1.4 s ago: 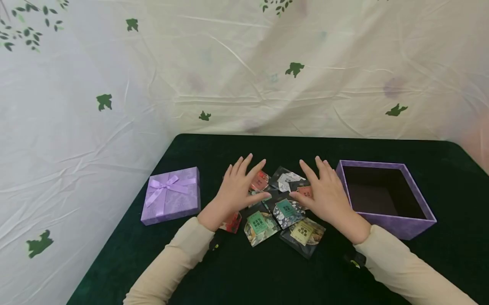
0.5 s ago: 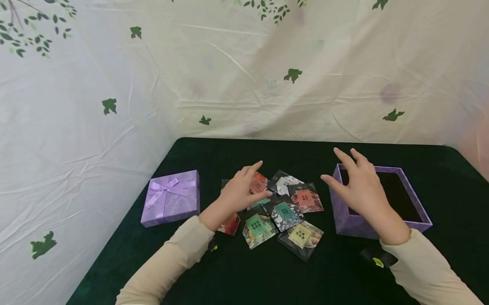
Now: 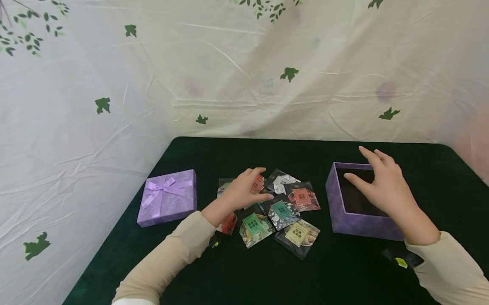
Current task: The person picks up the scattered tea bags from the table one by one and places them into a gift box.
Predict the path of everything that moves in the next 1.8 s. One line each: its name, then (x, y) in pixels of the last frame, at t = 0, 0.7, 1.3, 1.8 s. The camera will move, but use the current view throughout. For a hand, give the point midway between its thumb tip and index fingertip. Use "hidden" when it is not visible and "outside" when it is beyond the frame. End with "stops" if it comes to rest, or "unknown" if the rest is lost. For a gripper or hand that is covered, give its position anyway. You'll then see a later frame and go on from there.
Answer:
left hand: (270, 181) (277, 187) (281, 195) (281, 200)
right hand: (354, 159) (385, 164) (400, 170) (403, 176)

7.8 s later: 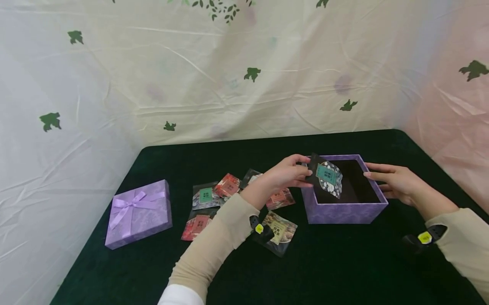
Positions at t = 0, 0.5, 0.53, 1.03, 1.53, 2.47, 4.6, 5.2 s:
black tea bag with teal label and white flowers: (326, 177) (339, 178) (339, 178) (339, 184) (332, 197) stops
left hand: (312, 167) (327, 168) (328, 169) (332, 171) (328, 170) (299, 185) (278, 220) (273, 218)

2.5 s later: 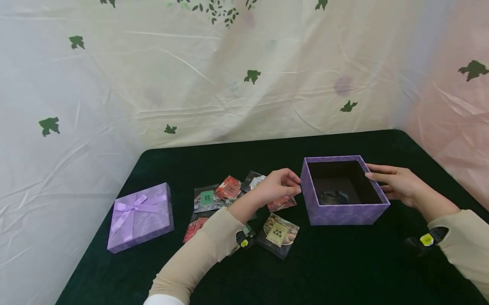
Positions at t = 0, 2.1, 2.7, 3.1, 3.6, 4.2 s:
tea bag with yellow label: (278, 236) (278, 236) (278, 236) (278, 236) (278, 232) (278, 214)
left hand: (301, 187) (280, 222) (275, 219) (273, 220) (270, 217) (268, 200)

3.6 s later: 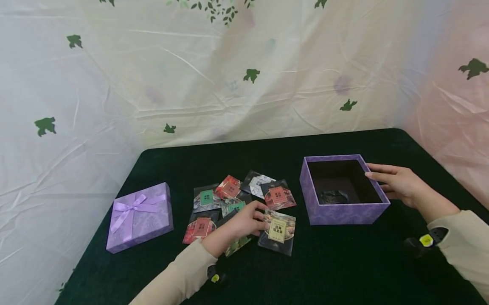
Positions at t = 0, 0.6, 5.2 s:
tea bag with yellow label: (277, 232) (278, 214) (327, 197)
left hand: (269, 217) (268, 199) (285, 169)

